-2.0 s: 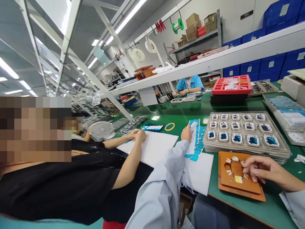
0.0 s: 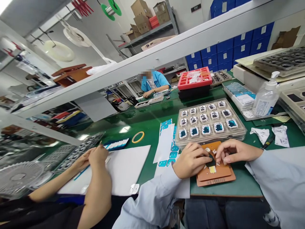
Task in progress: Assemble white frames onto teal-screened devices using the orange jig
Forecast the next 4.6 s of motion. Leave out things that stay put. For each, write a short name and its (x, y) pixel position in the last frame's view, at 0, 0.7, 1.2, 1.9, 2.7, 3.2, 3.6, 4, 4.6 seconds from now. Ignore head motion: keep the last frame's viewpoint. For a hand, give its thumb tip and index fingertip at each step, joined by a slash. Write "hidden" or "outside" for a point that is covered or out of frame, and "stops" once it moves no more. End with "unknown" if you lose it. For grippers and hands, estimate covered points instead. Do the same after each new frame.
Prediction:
white plastic device frame: hidden hidden hidden (231, 124) (212, 147) (213, 147) (214, 149) (214, 149) (213, 153)
left hand: (206, 160)/(212, 160) (202, 161)/(209, 162) (209, 173)/(209, 166) (206, 177)/(211, 165) (202, 183)/(211, 163) (201, 183)/(211, 163) (202, 183)/(210, 163) (203, 163)/(204, 154) (205, 163)/(201, 154)
right hand: (223, 163)/(217, 161) (223, 164)/(217, 161) (237, 135)/(234, 135) (223, 118)/(223, 114) (215, 148)/(215, 149) (217, 154)/(211, 146) (218, 155)/(214, 155) (219, 157)/(216, 154) (219, 155)/(214, 150)

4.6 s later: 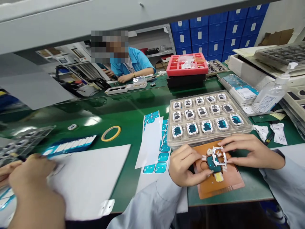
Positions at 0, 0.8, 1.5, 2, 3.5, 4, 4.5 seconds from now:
white plastic device frame: (219, 156) (217, 152) (214, 164) (214, 164) (245, 157) (252, 168) (241, 160)
teal protective film: (213, 164) (213, 164) (214, 164) (214, 164) (244, 157) (252, 168) (241, 160)
left hand: (212, 171)/(206, 159) (211, 169)/(207, 159) (220, 180)/(213, 153) (220, 180)/(213, 156) (158, 131)/(148, 132) (158, 131)/(150, 133) (196, 135)/(199, 132)
right hand: (227, 159)/(221, 153) (222, 160)/(218, 151) (220, 173)/(215, 161) (219, 172)/(217, 163) (259, 176)/(241, 145) (249, 188)/(257, 154) (241, 180)/(245, 152)

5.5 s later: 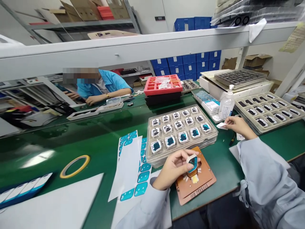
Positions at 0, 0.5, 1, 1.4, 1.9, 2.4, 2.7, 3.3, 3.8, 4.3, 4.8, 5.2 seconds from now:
white plastic device frame: (192, 163) (192, 163) (192, 164) (191, 164) (190, 164) (188, 167) (189, 166) (190, 165) (188, 164) (182, 157) (168, 151) (177, 155)
teal protective film: (193, 165) (192, 165) (192, 165) (191, 165) (190, 165) (188, 168) (189, 167) (191, 166) (188, 166) (183, 157) (169, 151) (178, 154)
white wiping cloth: (222, 126) (223, 122) (221, 123) (221, 123) (220, 116) (225, 103) (225, 104) (224, 104) (209, 133) (191, 145) (191, 147) (190, 149)
left hand: (192, 166)/(185, 164) (193, 165)/(187, 163) (194, 165)/(187, 163) (193, 164)/(187, 162) (191, 165)/(186, 160) (191, 168)/(186, 162) (191, 167)/(185, 163) (192, 165)/(187, 162) (187, 168)/(183, 166) (179, 158)/(178, 160) (169, 150)/(167, 154) (173, 152)/(175, 146)
right hand: (219, 126)/(224, 126) (222, 119)/(219, 117) (221, 118)/(222, 118) (225, 111)/(224, 116) (219, 106)/(220, 107) (229, 89)/(229, 90) (229, 91)/(228, 92) (226, 92)/(228, 93) (209, 116)/(208, 120) (196, 144)/(192, 138) (195, 140)/(193, 134) (195, 142)/(192, 145)

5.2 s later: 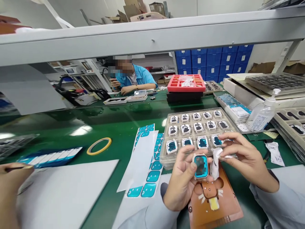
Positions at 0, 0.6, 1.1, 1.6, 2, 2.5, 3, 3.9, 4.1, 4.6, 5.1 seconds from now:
white plastic device frame: (200, 166) (208, 165) (210, 167) (211, 168) (212, 168) (210, 167) (211, 168) (212, 170) (212, 170) (212, 172) (204, 170)
teal protective film: (201, 166) (210, 165) (213, 168) (214, 168) (213, 168) (211, 167) (213, 169) (215, 171) (215, 171) (215, 173) (205, 169)
white wiping cloth: (216, 162) (221, 172) (221, 173) (220, 173) (219, 171) (220, 171) (220, 171) (221, 173) stops
left hand: (197, 162)/(196, 153) (213, 177)/(209, 149) (216, 184)/(210, 151) (220, 188)/(210, 151) (222, 188)/(212, 152) (212, 178)/(208, 152) (219, 187)/(210, 153) (222, 191)/(211, 156) (221, 192)/(211, 156) (222, 195)/(211, 157) (197, 183)/(203, 156)
right hand: (222, 154)/(219, 158) (218, 159)/(215, 162) (217, 158)/(214, 161) (216, 158)/(215, 163) (216, 158)/(213, 163) (216, 157)/(216, 160) (215, 159)/(216, 163) (216, 161)/(217, 167) (215, 161)/(217, 167) (216, 163)/(216, 166) (219, 155)/(221, 155)

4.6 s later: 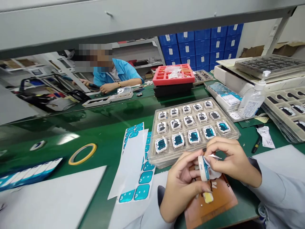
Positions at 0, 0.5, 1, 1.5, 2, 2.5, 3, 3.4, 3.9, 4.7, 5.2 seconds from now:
white plastic device frame: (203, 168) (193, 169) (193, 170) (199, 169) (201, 171) (203, 170) (204, 175) (195, 170) (193, 169) hidden hidden
teal protective film: (206, 169) (194, 168) (194, 169) (201, 169) (203, 171) (205, 170) (206, 175) (196, 169) (194, 169) hidden hidden
white wiping cloth: (214, 168) (214, 167) (211, 158) (205, 151) (206, 152) (206, 152) (209, 160) (216, 158) (253, 130) (245, 142) (245, 142)
white backing sheet: (129, 163) (129, 163) (129, 163) (129, 163) (129, 163) (129, 163) (129, 163) (129, 163) (129, 163) (129, 163) (128, 152)
left hand: (214, 191)/(202, 152) (184, 186)/(192, 153) (180, 184)/(193, 155) (198, 192)/(197, 152) (204, 197)/(198, 152) (205, 195)/(201, 152) (205, 201)/(204, 156) (180, 174)/(199, 156) (177, 176)/(196, 156) (219, 192)/(202, 146) (138, 143)/(126, 138)
right hand: (208, 157)/(208, 161) (209, 149)/(212, 148) (208, 154)/(212, 152) (209, 160)/(210, 165) (208, 159)/(208, 163) (206, 159)/(209, 163) (207, 161)/(206, 165) (219, 148)/(220, 154) (261, 122)/(264, 124) (208, 170)/(198, 167) (218, 118)/(213, 118)

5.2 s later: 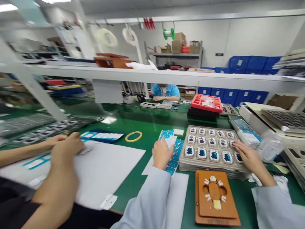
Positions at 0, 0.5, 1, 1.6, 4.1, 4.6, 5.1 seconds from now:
white backing sheet: (164, 148) (167, 143) (194, 166) (198, 165) hidden hidden hidden
teal protective film: hidden hidden (218, 161) (226, 157) hidden (220, 186) (219, 182)
left hand: (172, 143)/(166, 138) (169, 149)/(166, 146) (189, 167)/(196, 166) (205, 171)/(212, 171) (203, 215)/(203, 204) (209, 175)/(212, 175) (209, 177)/(213, 179)
right hand: (237, 148)/(231, 147) (238, 158)/(232, 155) (229, 175)/(225, 157) (229, 166)/(229, 164) unknown

